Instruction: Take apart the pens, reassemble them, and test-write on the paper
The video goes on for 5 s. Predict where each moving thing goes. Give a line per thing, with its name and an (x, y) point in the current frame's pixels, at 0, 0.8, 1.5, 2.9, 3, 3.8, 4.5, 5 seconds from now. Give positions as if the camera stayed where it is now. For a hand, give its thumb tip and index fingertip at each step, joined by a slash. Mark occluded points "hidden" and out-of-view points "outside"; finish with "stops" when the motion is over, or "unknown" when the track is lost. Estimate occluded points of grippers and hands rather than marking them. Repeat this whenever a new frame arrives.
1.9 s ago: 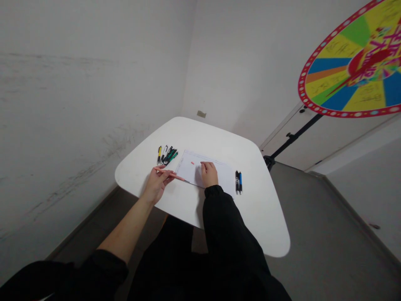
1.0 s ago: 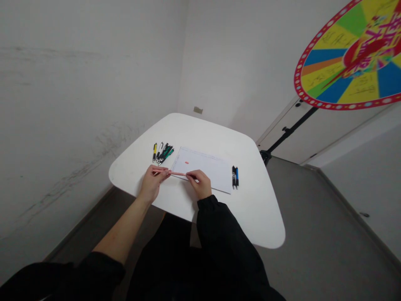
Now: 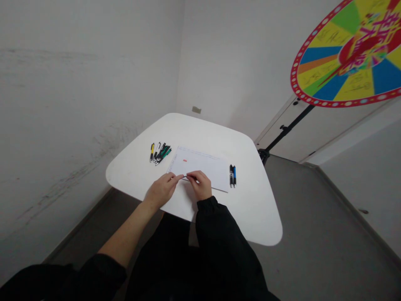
black ink refill: (185, 176) (183, 174) (182, 173) (181, 171) (181, 171) (182, 171) (188, 170) (205, 164)
right hand: (188, 176)/(186, 176) (197, 165)/(195, 165) (193, 164)/(189, 165) (192, 163)/(191, 164) (192, 162)/(191, 164) (189, 170)/(186, 172) (193, 167)/(192, 169) (206, 165)/(206, 165)

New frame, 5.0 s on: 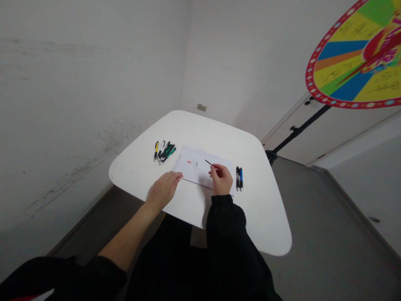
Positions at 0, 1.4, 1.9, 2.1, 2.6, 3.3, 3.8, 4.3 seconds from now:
pink pen barrel: (178, 176) (179, 179) (180, 180) (184, 184) (185, 178) (182, 181) (183, 180) (214, 170)
black ink refill: (212, 166) (202, 169) stops
left hand: (179, 180)/(182, 176) (181, 181)/(181, 181) (183, 184)/(184, 182) (184, 186)/(185, 185) (178, 178)/(176, 174) (173, 174)/(167, 171) (174, 174)/(168, 170) (176, 177)/(177, 174)
right hand: (212, 167)/(212, 166) (201, 177)/(201, 176) (193, 181)/(192, 177) (187, 186)/(185, 182) (200, 180)/(198, 179) (192, 190)/(189, 187) (192, 188)/(192, 189) (214, 177)/(215, 182)

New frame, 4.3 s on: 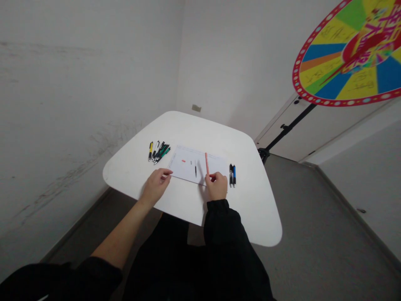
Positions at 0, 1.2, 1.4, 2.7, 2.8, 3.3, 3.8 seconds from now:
pink pen barrel: (207, 168) (204, 172) (204, 172) (192, 169) (185, 172) (179, 178) (177, 177)
left hand: (170, 176)/(171, 173) (172, 179)/(175, 177) (172, 179)/(175, 177) (171, 178)/(174, 172) (172, 178)/(173, 169) (176, 180)/(177, 181) (172, 178)/(174, 179)
right hand: (208, 174)/(209, 180) (206, 174)/(208, 179) (207, 174)/(208, 178) (201, 175)/(201, 176) (198, 176)/(198, 177) (198, 177)/(193, 175) (202, 180)/(195, 174)

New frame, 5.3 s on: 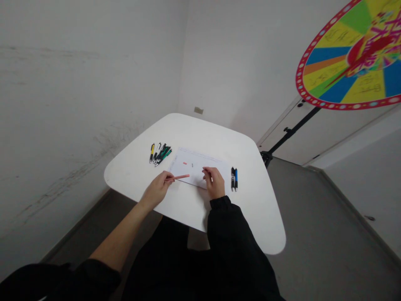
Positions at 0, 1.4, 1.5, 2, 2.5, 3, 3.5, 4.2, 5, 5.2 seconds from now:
pink pen barrel: (176, 177) (177, 177) (177, 177) (176, 176) (172, 175) (173, 174) (173, 174) (168, 170) stops
black ink refill: (206, 171) (192, 174) (191, 174) hidden hidden hidden hidden hidden hidden hidden
small metal pen spring: (192, 166) (192, 166) (192, 166) (192, 166) (192, 166) hidden hidden (184, 164) (183, 167) hidden
left hand: (172, 180)/(173, 179) (172, 180)/(173, 179) (173, 179)/(173, 179) (171, 178)/(171, 178) (169, 177)/(169, 176) (169, 176)/(169, 176) (169, 176)/(169, 175) (164, 173)/(164, 172) stops
right hand: (205, 172)/(203, 169) (195, 174)/(194, 174) (195, 174)/(194, 174) (189, 174)/(188, 176) (198, 163)/(195, 164) (195, 164)/(192, 165) (194, 164)/(191, 165) (187, 165)/(187, 164) (183, 168)/(183, 166) (182, 168)/(181, 167)

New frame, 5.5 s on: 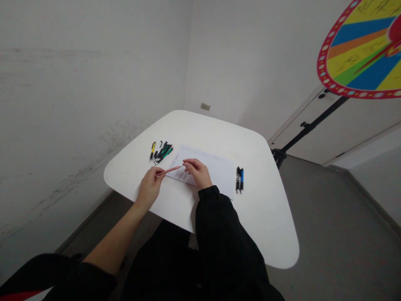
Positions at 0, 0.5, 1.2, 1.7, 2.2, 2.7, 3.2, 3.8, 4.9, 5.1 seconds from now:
pink pen barrel: (169, 171) (168, 170) (168, 171) (170, 172) (171, 173) (170, 171) (171, 173) (175, 177) (177, 181) (177, 181)
pink pen tip cone: hidden hidden (187, 166) (186, 167) (197, 200) hidden hidden (197, 186) (194, 181) (194, 181)
left hand: (164, 173)/(163, 172) (164, 173)/(163, 172) (164, 173)/(163, 172) (165, 174)/(165, 174) (166, 175)/(166, 174) (165, 175)/(165, 174) (167, 175)/(166, 175) (170, 179)/(171, 178) (172, 182)/(173, 182) (173, 183)/(173, 182)
right hand: (186, 163)/(183, 162) (186, 169)/(180, 164) (190, 168)/(184, 163) (189, 169)/(183, 166) (198, 161)/(193, 160) (183, 211)/(186, 204) (190, 203)/(189, 203) (201, 193)/(196, 188) (195, 183)/(195, 181) (194, 183)/(195, 181)

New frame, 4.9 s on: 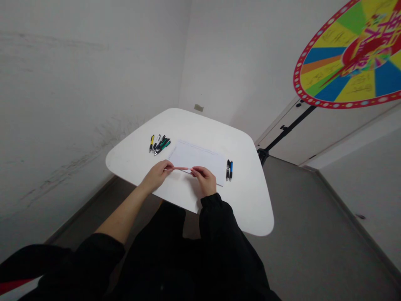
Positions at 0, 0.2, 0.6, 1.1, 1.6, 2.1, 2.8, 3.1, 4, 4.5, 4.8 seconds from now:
right hand: (193, 170)/(192, 169) (192, 170)/(192, 169) (191, 171)/(189, 170) (192, 170)/(190, 178) (191, 172)/(190, 171) (195, 169)/(189, 173) (190, 173)/(187, 176) stops

